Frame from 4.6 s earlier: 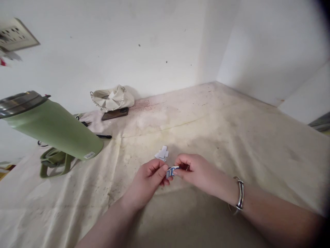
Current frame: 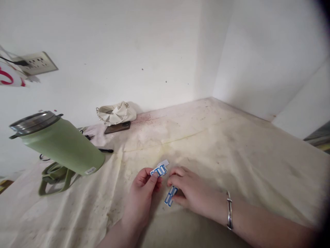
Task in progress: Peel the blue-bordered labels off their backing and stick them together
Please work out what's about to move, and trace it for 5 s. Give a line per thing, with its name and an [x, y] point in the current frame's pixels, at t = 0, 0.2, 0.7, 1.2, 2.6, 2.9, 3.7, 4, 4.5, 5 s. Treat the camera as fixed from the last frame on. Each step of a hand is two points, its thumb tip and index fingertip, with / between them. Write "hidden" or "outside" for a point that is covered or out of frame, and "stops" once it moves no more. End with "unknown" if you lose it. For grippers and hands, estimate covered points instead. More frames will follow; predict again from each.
stack of blue-bordered labels: [159, 172] [159, 172] [168, 181] [170, 183] [170, 181] [172, 183] [167, 176] [151, 166] stops
blue-bordered label piece: [171, 196] [170, 197] [171, 187] [172, 186] hidden hidden hidden hidden hidden hidden
left hand: [157, 173]/[158, 176] [158, 173]/[158, 177] [171, 184]/[170, 189] [171, 187]/[172, 191] [169, 182]/[170, 184] [173, 187]/[173, 189] [165, 178]/[165, 181] [151, 169]/[150, 170] stops
right hand: [173, 199]/[170, 191] [177, 196]/[178, 195] [174, 187]/[176, 190] [174, 186]/[178, 188] [172, 193]/[165, 172] [173, 188]/[166, 181] [172, 184]/[169, 175] [173, 176]/[169, 165] [161, 170]/[163, 162] [167, 169]/[167, 171]

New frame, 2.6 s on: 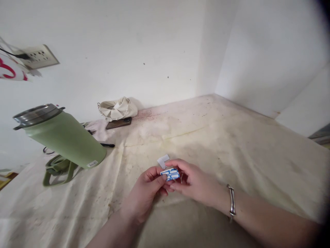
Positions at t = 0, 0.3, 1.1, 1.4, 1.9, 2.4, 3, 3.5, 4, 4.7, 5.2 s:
stack of blue-bordered labels: [171, 174] [172, 176] [167, 170] [152, 159] [152, 160] [151, 160] [157, 163] [161, 166] [160, 164] [159, 163] [163, 168]
blue-bordered label piece: [164, 158] [164, 158] [164, 158] [164, 158] [163, 159] [162, 160] [170, 169] [176, 170] [181, 170] [181, 170] [179, 180]
left hand: [169, 175]/[171, 177] [174, 180]/[173, 182] [166, 171]/[165, 174] [152, 162]/[150, 163] [151, 164]/[151, 165] [150, 163]/[150, 165] [157, 167]/[157, 170] [161, 169]/[160, 172] [159, 167]/[159, 171] [158, 168]/[156, 168] [163, 170]/[162, 172]
right hand: [172, 185]/[165, 166] [173, 181]/[167, 174] [172, 177]/[169, 169] [173, 170]/[170, 160] [162, 164]/[164, 156] [167, 164]/[168, 166] [172, 167]/[170, 166] [175, 166]/[174, 166] [179, 167]/[180, 169] [182, 168]/[178, 168] [178, 174]/[174, 177]

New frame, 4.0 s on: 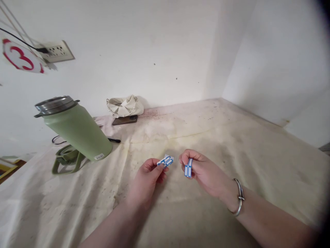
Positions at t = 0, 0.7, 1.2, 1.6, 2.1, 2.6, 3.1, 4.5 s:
stack of blue-bordered labels: [166, 161] [165, 160] [169, 165] [170, 165] [169, 166] [172, 167] [174, 167] [164, 159]
blue-bordered label piece: [188, 168] [187, 168] [186, 177] [187, 173] [175, 172] [174, 172] hidden hidden
left hand: [165, 164]/[164, 167] [164, 164]/[162, 165] [169, 167]/[168, 168] [169, 167]/[168, 169] [170, 167]/[169, 171] [176, 170]/[174, 173] [176, 171]/[177, 172] [163, 163]/[162, 163]
right hand: [185, 165]/[186, 167] [188, 167]/[184, 166] [185, 171]/[181, 174] [186, 170]/[183, 170] [178, 169]/[177, 168] [177, 169]/[183, 171] [179, 166]/[183, 169] [178, 163]/[176, 155]

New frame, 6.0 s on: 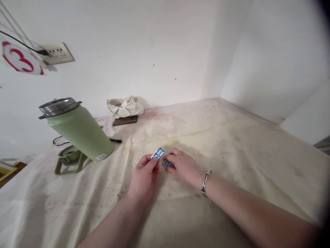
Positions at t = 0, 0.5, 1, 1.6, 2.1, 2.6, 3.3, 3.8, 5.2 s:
stack of blue-bordered labels: [158, 154] [159, 154] [170, 161] [173, 164] [173, 164] [166, 163] [170, 167] [170, 167] [169, 162]
left hand: [158, 157]/[156, 158] [159, 158]/[157, 159] [170, 167]/[169, 167] [173, 168]/[171, 170] [171, 166]/[169, 168] [161, 167]/[165, 166] [165, 170]/[167, 172] [164, 170]/[166, 173] [166, 161]/[164, 166]
right hand: [168, 168]/[163, 161] [170, 161]/[170, 168] [172, 166]/[176, 169] [174, 167]/[175, 164] [173, 168]/[175, 168] [176, 163]/[174, 156] [174, 170]/[173, 169] [173, 172]/[171, 169] [173, 165]/[171, 168]

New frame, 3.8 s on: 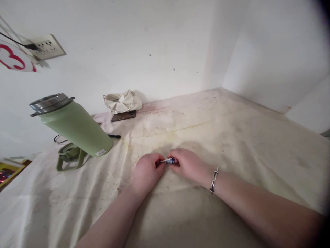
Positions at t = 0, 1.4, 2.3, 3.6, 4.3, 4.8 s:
left hand: [162, 164]/[165, 166] [163, 155]/[161, 160] [166, 158]/[165, 163] unknown
right hand: [171, 165]/[169, 162] [170, 159]/[169, 162] [168, 159]/[173, 165] [171, 162]/[168, 165] [170, 162]/[174, 166] [173, 145]/[175, 163]

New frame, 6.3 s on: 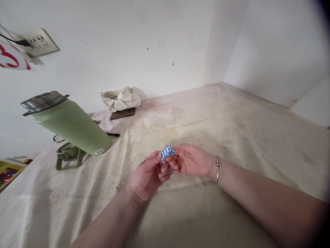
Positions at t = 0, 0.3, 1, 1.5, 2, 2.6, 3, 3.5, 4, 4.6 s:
stack of blue-bordered labels: [168, 153] [168, 156] [167, 160] [165, 155] [165, 158] [165, 154] [167, 157] [165, 160] [165, 159] [163, 156]
left hand: [163, 154]/[166, 162] [169, 158]/[170, 167] [168, 164]/[169, 156] [164, 157]/[164, 157] [159, 161]/[162, 162] [158, 157]/[163, 155] [160, 159]/[165, 158] [159, 154]/[163, 155] [162, 153]/[162, 161] [164, 153]/[165, 157]
right hand: [173, 147]/[169, 160] [170, 152]/[169, 159] [168, 157]/[169, 158] [165, 156]/[167, 159] [172, 145]/[171, 144] [176, 137]/[172, 149] [167, 155]/[172, 162] [165, 157]/[171, 164] [166, 161]/[169, 165] [164, 159]/[165, 162]

